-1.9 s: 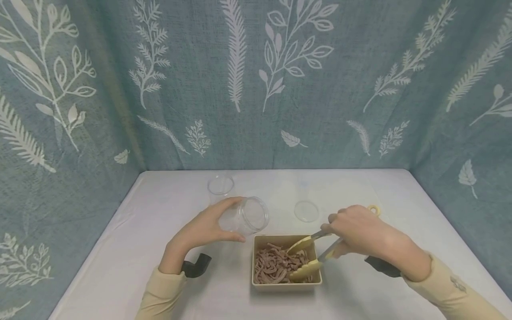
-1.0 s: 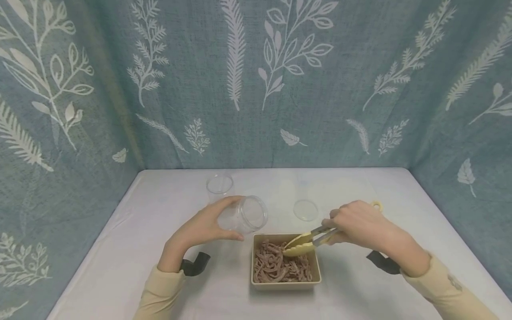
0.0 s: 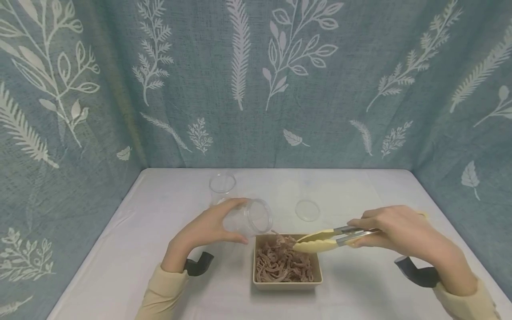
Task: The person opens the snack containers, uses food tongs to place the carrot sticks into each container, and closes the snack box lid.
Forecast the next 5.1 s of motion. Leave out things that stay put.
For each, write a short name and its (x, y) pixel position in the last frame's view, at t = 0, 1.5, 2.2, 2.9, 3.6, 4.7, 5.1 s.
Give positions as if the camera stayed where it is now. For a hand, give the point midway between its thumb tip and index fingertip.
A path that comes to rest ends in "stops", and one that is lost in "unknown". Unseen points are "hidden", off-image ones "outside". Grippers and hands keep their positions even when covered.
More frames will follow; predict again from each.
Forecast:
clear plastic jar: (248, 219) (259, 230) (261, 230) (254, 226) (246, 219) stops
yellow-tipped metal tongs: (346, 235) (337, 218) (320, 218) (330, 220) (346, 228) (335, 243) (327, 243)
first bunch of brown food strips: (286, 242) (278, 224) (265, 225) (250, 235) (242, 226) stops
left hand: (239, 217) (249, 229) (251, 230) (246, 225) (236, 218) stops
right hand: (338, 235) (332, 216) (312, 220) (321, 220) (335, 227) (325, 243) (319, 245)

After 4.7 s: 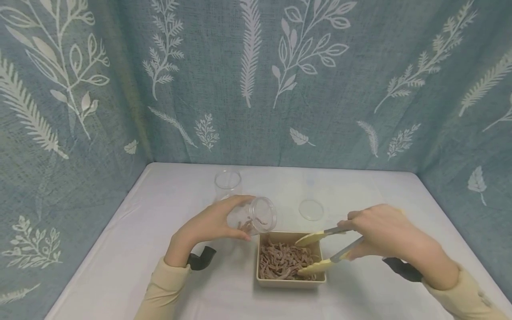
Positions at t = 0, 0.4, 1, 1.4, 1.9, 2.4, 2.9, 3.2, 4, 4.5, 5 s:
yellow-tipped metal tongs: (340, 243) (332, 243) (328, 243) (329, 242) (329, 241) (326, 244) (329, 243) (331, 243) (336, 241) (342, 241) (353, 239)
second bunch of brown food strips: hidden hidden hidden hidden hidden hidden hidden (298, 258) (297, 255) (297, 253) (302, 244)
right hand: (330, 242) (324, 244) (323, 247) (321, 244) (323, 245) (322, 248) (324, 245) (325, 244) (330, 244) (333, 244) (345, 240)

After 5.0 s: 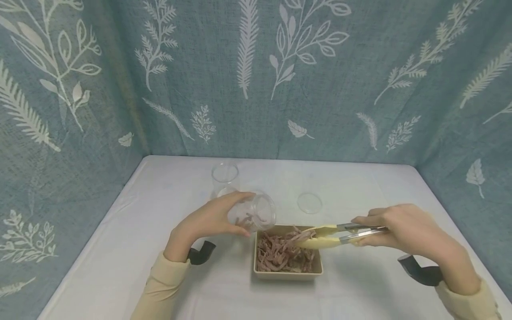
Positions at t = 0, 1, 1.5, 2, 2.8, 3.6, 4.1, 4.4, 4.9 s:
clear plastic jar: (252, 212) (264, 225) (270, 230) (261, 224) (247, 205) (251, 207) stops
yellow-tipped metal tongs: (350, 233) (340, 218) (326, 223) (335, 216) (345, 228) (335, 236) (331, 234) (324, 238) (324, 241)
first bunch of brown food strips: (247, 220) (253, 230) hidden hidden hidden hidden hidden hidden hidden
second bunch of brown food strips: (299, 238) (282, 223) (274, 230) (257, 230) hidden hidden hidden hidden hidden
left hand: (242, 212) (255, 224) (262, 229) (254, 221) (239, 202) (242, 205) stops
right hand: (342, 234) (332, 218) (317, 223) (329, 218) (333, 227) (320, 236) (319, 234) (310, 237) (315, 240)

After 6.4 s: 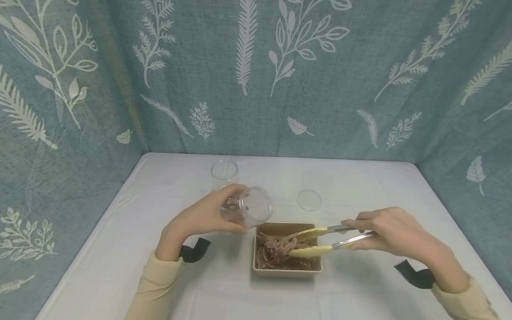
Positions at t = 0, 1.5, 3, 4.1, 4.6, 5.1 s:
clear plastic jar: (247, 206) (260, 231) (260, 221) (248, 206) stops
yellow-tipped metal tongs: (341, 236) (349, 226) (339, 215) (340, 234) (331, 232) (326, 230)
third bunch of brown food strips: (282, 246) (288, 235) (253, 222) (248, 203) stops
left hand: (239, 208) (252, 228) (250, 220) (239, 204) unknown
right hand: (334, 235) (342, 225) (333, 214) (328, 232) (322, 231) (320, 232)

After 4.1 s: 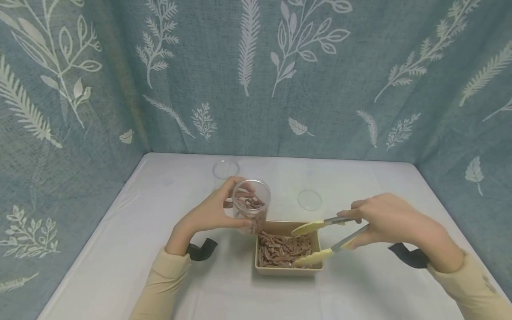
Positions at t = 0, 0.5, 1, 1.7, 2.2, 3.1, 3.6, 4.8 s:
yellow-tipped metal tongs: (341, 233) (332, 230) (327, 229) (326, 232) (328, 230) (334, 228) (339, 227) (352, 213)
third bunch of brown food strips: (250, 203) (251, 203) (251, 204) (252, 203) (251, 203) (250, 202) (247, 202) (240, 212)
fourth bunch of brown food strips: hidden hidden hidden hidden (294, 246) (288, 241) (287, 236) (293, 215)
right hand: (329, 231) (323, 230) (321, 231) (321, 235) (322, 232) (321, 232) (330, 229) (347, 214)

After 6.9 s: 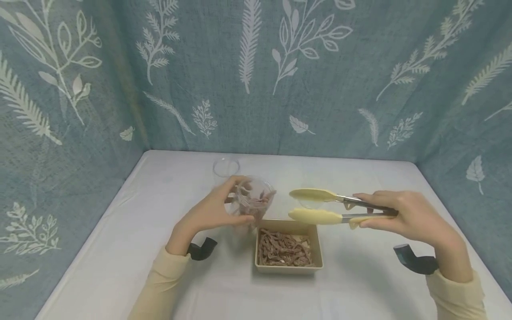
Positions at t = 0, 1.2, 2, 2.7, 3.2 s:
clear plastic jar: (250, 203) (272, 183) (283, 183) stops
yellow-tipped metal tongs: (350, 209) (335, 238) (346, 233) (355, 222) (353, 217)
fourth bunch of brown food strips: (258, 198) (269, 179) (280, 178) (283, 180) (284, 180)
left hand: (243, 197) (259, 175) (272, 174) (267, 173) (256, 173)
right hand: (344, 211) (323, 234) (335, 229) (344, 220) (342, 215)

